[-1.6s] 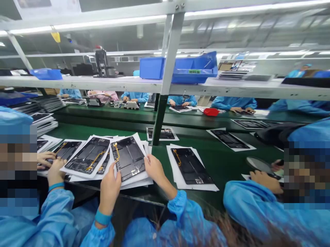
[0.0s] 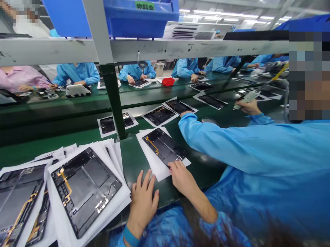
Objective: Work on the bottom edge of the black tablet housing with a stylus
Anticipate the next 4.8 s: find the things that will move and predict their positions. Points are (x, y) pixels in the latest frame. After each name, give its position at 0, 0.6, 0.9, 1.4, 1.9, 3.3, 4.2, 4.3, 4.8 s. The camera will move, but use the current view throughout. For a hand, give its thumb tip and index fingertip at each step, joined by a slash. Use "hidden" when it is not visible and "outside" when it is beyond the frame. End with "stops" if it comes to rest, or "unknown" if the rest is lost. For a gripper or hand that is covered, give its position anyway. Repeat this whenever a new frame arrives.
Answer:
black tablet housing on white foam sheet: (164, 147) (163, 152) (163, 151) (162, 153) (163, 152) (145, 179) stops
left hand: (153, 190)/(156, 176) (152, 190)/(153, 177) (151, 190)/(153, 177) (150, 190)/(152, 179) (162, 176)/(162, 178) (136, 211)/(137, 222) (134, 216)/(137, 219) (134, 216)/(138, 220) (133, 218)/(138, 219)
right hand: (172, 168)/(167, 169) (155, 175)/(155, 166) (160, 172)/(157, 170) (162, 174)/(158, 175) (169, 172)/(163, 173) (160, 196)/(155, 193) (144, 212)/(141, 215) (142, 214)/(140, 216) (143, 213)/(139, 218)

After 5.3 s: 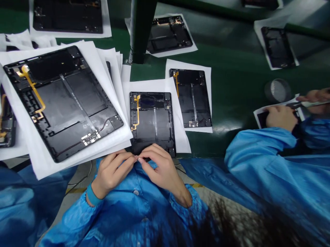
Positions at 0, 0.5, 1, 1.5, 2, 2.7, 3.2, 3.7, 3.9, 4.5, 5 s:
left hand: (133, 162)/(133, 157) (127, 157)/(129, 153) (123, 152)/(125, 155) (123, 152)/(119, 161) (123, 153)/(115, 165) (123, 153)/(115, 165) (123, 153)/(115, 164) (123, 153)/(115, 167) (124, 155)/(117, 168) (127, 156)/(127, 161) (129, 155)/(128, 160)

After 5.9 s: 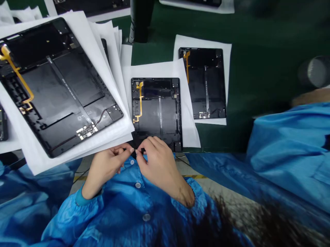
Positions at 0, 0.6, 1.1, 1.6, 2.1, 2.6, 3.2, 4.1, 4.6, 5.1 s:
thin black stylus: hidden hidden hidden hidden hidden (168, 158) (151, 162) (147, 162) (163, 163) (162, 163)
left hand: (135, 148)/(131, 153) (133, 148)/(130, 154) (133, 148)/(130, 154) (133, 148)/(130, 154) (133, 147)/(128, 153) (133, 147)/(121, 162) (132, 148)/(120, 165) (132, 149)/(120, 164) (134, 147)/(122, 164) (138, 147)/(128, 154)
right hand: (140, 149)/(139, 152) (141, 148)/(139, 153) (142, 147)/(139, 151) (141, 147)/(139, 153) (141, 149)/(141, 154) (169, 159)/(153, 145) (143, 156)/(138, 151) (140, 152)/(135, 151) (154, 156)/(150, 154) (154, 155)/(149, 152)

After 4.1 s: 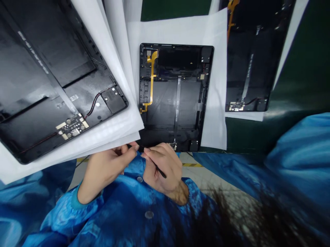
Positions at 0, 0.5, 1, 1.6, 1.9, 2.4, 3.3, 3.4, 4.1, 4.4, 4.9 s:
thin black stylus: (156, 166) (178, 170) (175, 169) (181, 168) (182, 166) (183, 163) (170, 161) (170, 161) (179, 168) (167, 166) (158, 163)
left hand: (137, 147)/(121, 164) (139, 146)/(123, 165) (144, 145)/(131, 151) (147, 145)/(133, 155) (146, 144)/(132, 155) (144, 145)/(133, 153) (144, 144)/(131, 156) (144, 144)/(130, 156) (142, 147)/(129, 160) (140, 148)/(129, 160) (139, 148)/(133, 155)
right hand: (146, 152)/(141, 151) (165, 158)/(161, 157) (164, 156)/(159, 153) (169, 155)/(163, 154) (170, 155)/(165, 153) (170, 154)/(166, 151) (160, 152)/(155, 150) (159, 152)/(155, 151) (166, 157)/(158, 156) (155, 157)/(156, 162) (148, 154)/(147, 158)

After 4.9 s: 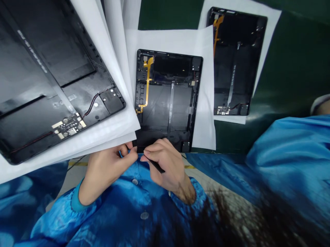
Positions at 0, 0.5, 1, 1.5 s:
thin black stylus: (154, 163) (155, 161) (169, 161) (176, 161)
right hand: (144, 154)/(143, 158) (151, 155)/(140, 156) (157, 150)/(152, 154) (162, 150)/(160, 154)

